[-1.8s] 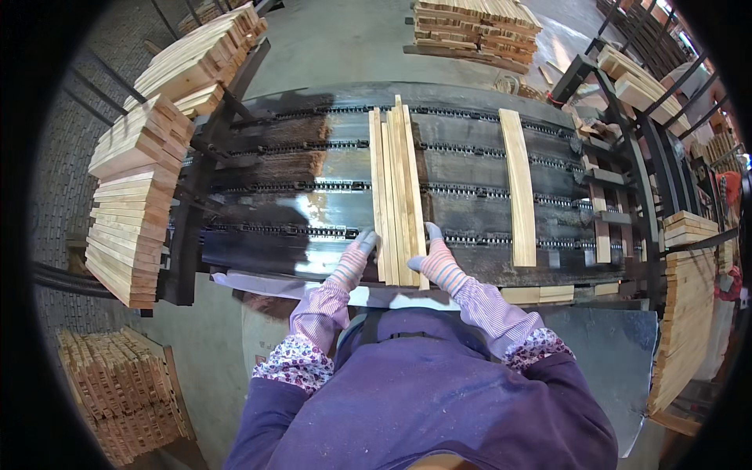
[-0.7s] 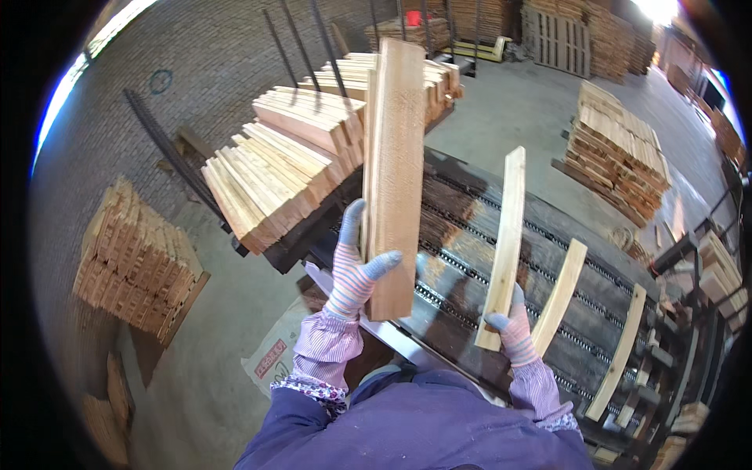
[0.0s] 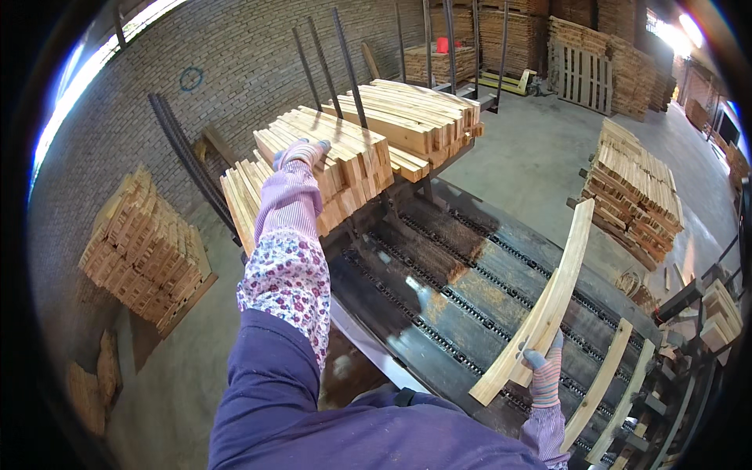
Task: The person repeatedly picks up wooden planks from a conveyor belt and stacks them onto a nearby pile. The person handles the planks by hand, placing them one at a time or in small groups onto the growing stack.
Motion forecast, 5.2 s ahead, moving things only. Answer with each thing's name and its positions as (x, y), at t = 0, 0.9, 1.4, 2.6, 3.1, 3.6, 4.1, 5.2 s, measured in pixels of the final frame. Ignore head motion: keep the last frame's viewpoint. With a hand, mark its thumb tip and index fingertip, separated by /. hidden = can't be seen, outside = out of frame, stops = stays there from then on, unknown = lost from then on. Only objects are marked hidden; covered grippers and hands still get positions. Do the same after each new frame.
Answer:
bundle of wooden planks: (294, 147) (300, 173) (300, 173) hidden hidden hidden hidden hidden
long wooden plank: (560, 288) (354, 95) hidden hidden hidden hidden hidden hidden
wooden plank: (515, 350) (515, 350) (466, 292) (479, 302) (513, 323) (537, 322) (518, 317) (495, 310)
knotty wooden plank: (599, 382) (599, 382) (599, 382) (527, 327) (578, 362) (573, 367) (563, 358) (502, 317)
pale wooden plank: (623, 399) (623, 399) (623, 399) (623, 399) (623, 399) (530, 323) (520, 321) (497, 313)
wooden plank: hidden hidden hidden (583, 377) (574, 367) (576, 367) (565, 357) (504, 318)
pale wooden plank: hidden hidden hidden (605, 399) (605, 399) (605, 399) (605, 399) (543, 330)
left hand: (322, 145)/(295, 134) (359, 281)/(371, 252) (417, 343)/(426, 317) (432, 336)/(448, 330) (469, 356)/(484, 340) (496, 390)/(506, 344) (473, 348)/(495, 346) (459, 365)/(470, 349)
right hand: (529, 352)/(549, 322) (396, 123)/(395, 110) (496, 212)/(498, 184) (489, 372)/(506, 356) (534, 410)/(564, 398) (544, 395)/(552, 384) (526, 392)/(536, 373) (499, 378)/(535, 367)

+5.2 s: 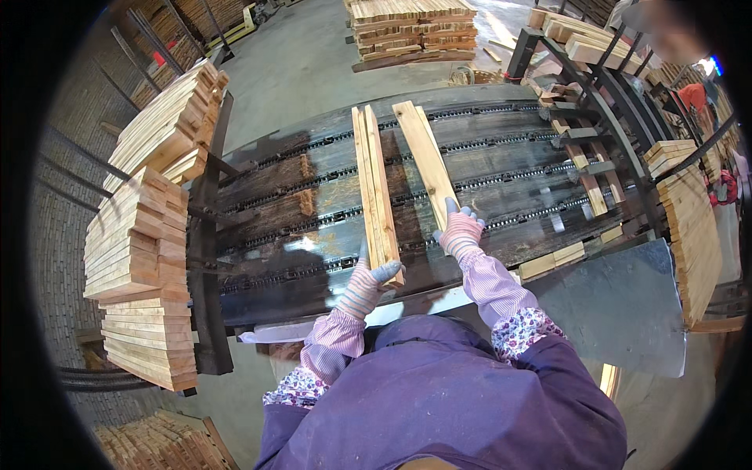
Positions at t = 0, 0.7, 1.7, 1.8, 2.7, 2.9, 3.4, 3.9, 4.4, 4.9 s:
wooden plank: (370, 194) (381, 204) (404, 204) (402, 204) (356, 214) (336, 213) (83, 293) (113, 319) (121, 327) (76, 322)
knotty wooden plank: (380, 192) (389, 200) (418, 206) (416, 206) (360, 216) (340, 214) (98, 277) (116, 305) (123, 314) hidden
pale wooden plank: (374, 194) (384, 203) (413, 205) (411, 206) (356, 216) (334, 216) hidden (106, 327) (108, 332) hidden
wooden plank: (383, 190) (395, 198) (420, 203) (418, 203) hidden hidden hidden hidden hidden hidden
pale wooden plank: (428, 164) (397, 192) (435, 188) (433, 187) (399, 191) (390, 200) (409, 181) (466, 153) (143, 117) (125, 175)
left hand: (396, 265)/(388, 243) (382, 247)/(391, 235) (417, 263)/(409, 253) (417, 263)/(408, 254) (388, 261)/(353, 244) (366, 265)/(342, 251) (158, 325)/(116, 308) (118, 269)/(121, 295) (124, 280)/(114, 296) (135, 309)/(102, 296)
right hand: (437, 235)/(453, 199) (403, 248)/(415, 218) (433, 261)/(437, 221) (434, 261)/(439, 220) (438, 261)/(438, 220) (439, 261)/(436, 220) (447, 227)/(435, 191) (480, 221)/(458, 180) (255, 117)/(243, 97) (175, 142)/(163, 137)

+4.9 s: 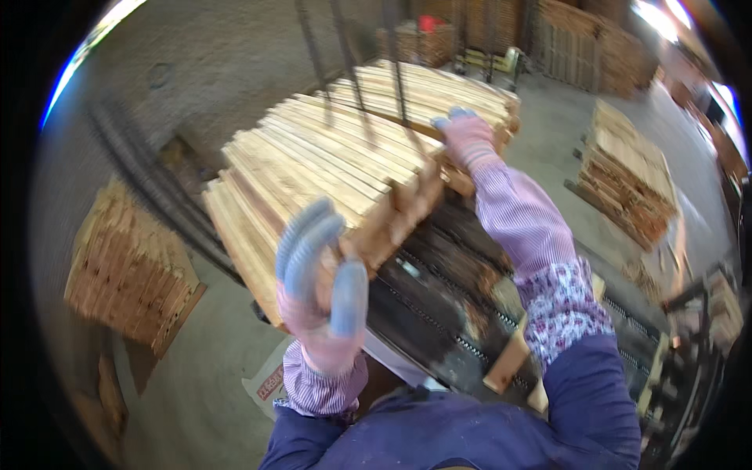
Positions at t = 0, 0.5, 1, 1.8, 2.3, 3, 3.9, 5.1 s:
knotty wooden plank: (517, 350) (515, 307) (504, 302) (569, 342) (567, 355) (577, 363) (578, 360) (227, 216)
pale wooden plank: (539, 396) (539, 396) (560, 318) (604, 365) (587, 371) (593, 375) (592, 370) (237, 212)
yellowish wooden plank: hidden (638, 391) (638, 391) (638, 391) (617, 382) (602, 379) (597, 374) (247, 214)
wooden plank with dark knot: hidden hidden (660, 402) (660, 402) (660, 402) (660, 402) (618, 392) (635, 388)
left hand: (364, 267)/(339, 219) (484, 382)/(488, 343) (468, 351)/(492, 329) (522, 399)/(546, 373) (531, 409)/(530, 395) (544, 421)/(542, 385) (551, 394)/(548, 371) (290, 206)/(271, 216)
right hand: (446, 141)/(438, 125) (570, 373)/(582, 363) (516, 361)/(533, 343) (553, 411)/(565, 381) (563, 427)/(590, 416) (532, 429)/(538, 410) (550, 414)/(566, 385) (597, 418)/(601, 384)

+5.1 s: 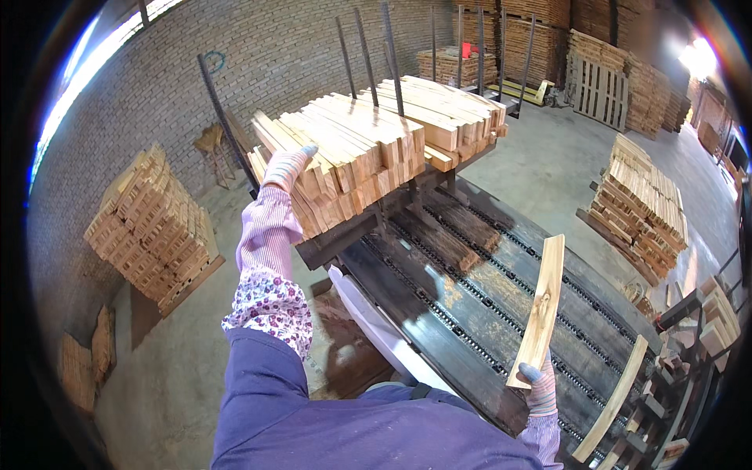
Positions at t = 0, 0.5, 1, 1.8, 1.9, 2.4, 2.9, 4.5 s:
knotty wooden plank: (282, 147) (291, 159) (302, 149) hidden hidden hidden hidden hidden
pale wooden plank: (288, 146) (297, 156) (308, 147) hidden hidden hidden hidden hidden
yellowish wooden plank: (294, 145) (302, 155) (313, 145) hidden hidden hidden hidden hidden
wooden plank with dark knot: (541, 311) (464, 154) (395, 115) hidden hidden hidden hidden hidden
wooden plank: (613, 397) (613, 397) (613, 397) (570, 351) (565, 346) (542, 324) (549, 318) hidden
left hand: (315, 144)/(304, 155) (330, 189)/(306, 167) (338, 242)/(346, 212) (389, 283)/(397, 274) (384, 290)/(393, 278) (420, 330)/(433, 326) (496, 351)/(497, 360) (444, 319)/(450, 324)
right hand: (523, 367)/(534, 339) (486, 227)/(504, 200) (436, 138)/(422, 128) (410, 129)/(405, 114) (436, 116)/(440, 99) (489, 378)/(526, 379) (491, 364)/(499, 361) (543, 308)/(567, 298)

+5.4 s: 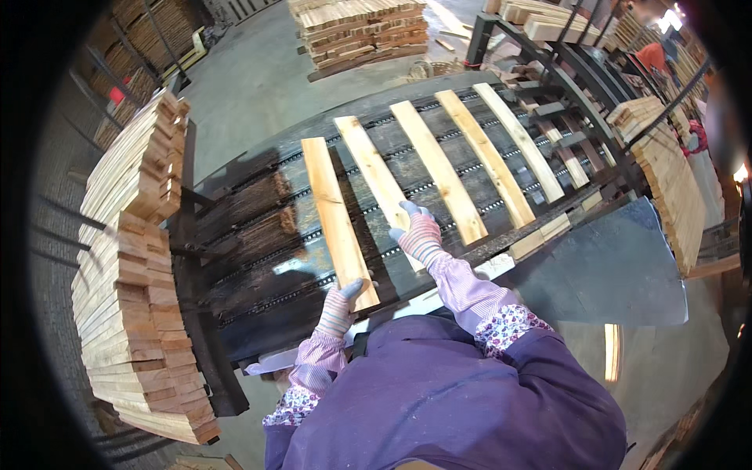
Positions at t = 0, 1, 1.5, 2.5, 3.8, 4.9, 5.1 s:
wooden plank: (337, 221) (376, 204) (392, 196) (408, 199) (70, 377) hidden hidden
bunch of wooden planks: (380, 186) (440, 151) (472, 145) (438, 180) (454, 73) (116, 54) (89, 93)
left hand: (360, 281)/(363, 271) (403, 260)/(399, 249) (423, 249)/(416, 241) (447, 233)/(444, 230) (285, 410)/(159, 421) (277, 409)/(230, 378) (310, 312)/(297, 298)
right hand: (392, 233)/(403, 203) (460, 211)/(475, 170) (492, 201)/(502, 156) (452, 212)/(435, 199) (476, 176)/(455, 139) (161, 51)/(154, 12) (136, 69)/(122, 46)

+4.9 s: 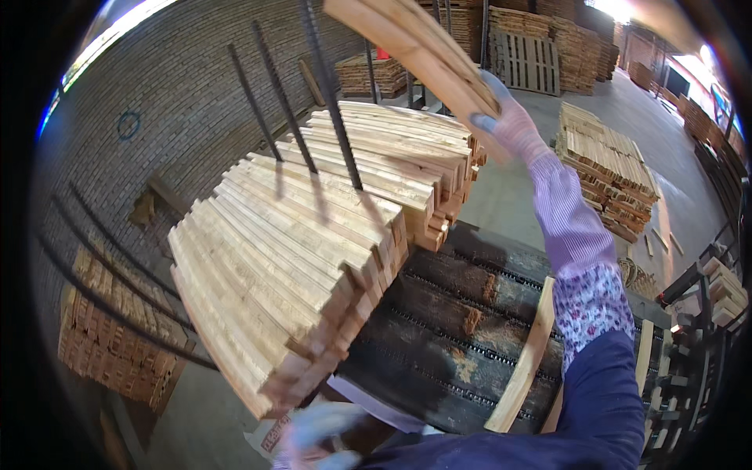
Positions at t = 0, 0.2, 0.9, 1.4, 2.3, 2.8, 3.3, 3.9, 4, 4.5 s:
bunch of wooden planks: (423, 59) (379, 58) (389, 95) stops
wooden plank: (525, 358) (525, 358) (493, 333) (462, 331) (490, 346) (500, 348) (489, 365) (506, 326) (500, 326) (503, 333)
knotty wooden plank: (553, 411) (553, 411) (553, 411) (572, 383) (600, 426) (591, 432) (611, 443) (595, 394) (585, 391) (598, 400)
wooden plank: hidden hidden (578, 378) (578, 378) (570, 378) (549, 388) (558, 402) (660, 412) (660, 411) (639, 383)
wooden plank: hidden hidden hidden (618, 409) (618, 409) (618, 409) (618, 409) (618, 409) (618, 409) (628, 420)
left hand: (358, 433)/(351, 397) (408, 390)/(407, 373) (476, 413)/(473, 380) (449, 394)/(464, 366) (479, 419)/(496, 391) (509, 428)/(501, 394) (505, 446)/(506, 401) (495, 417)/(496, 383) (491, 418)/(493, 379) (503, 423)/(498, 381)
right hand: (471, 118)/(482, 73) (437, 99)/(436, 63) (579, 321)/(586, 299) (486, 401)/(510, 370) (545, 410)/(545, 388) (511, 414)/(523, 390) (509, 431)/(522, 397) (611, 446)/(637, 425) (613, 445)/(641, 424) (596, 429)/(622, 405)

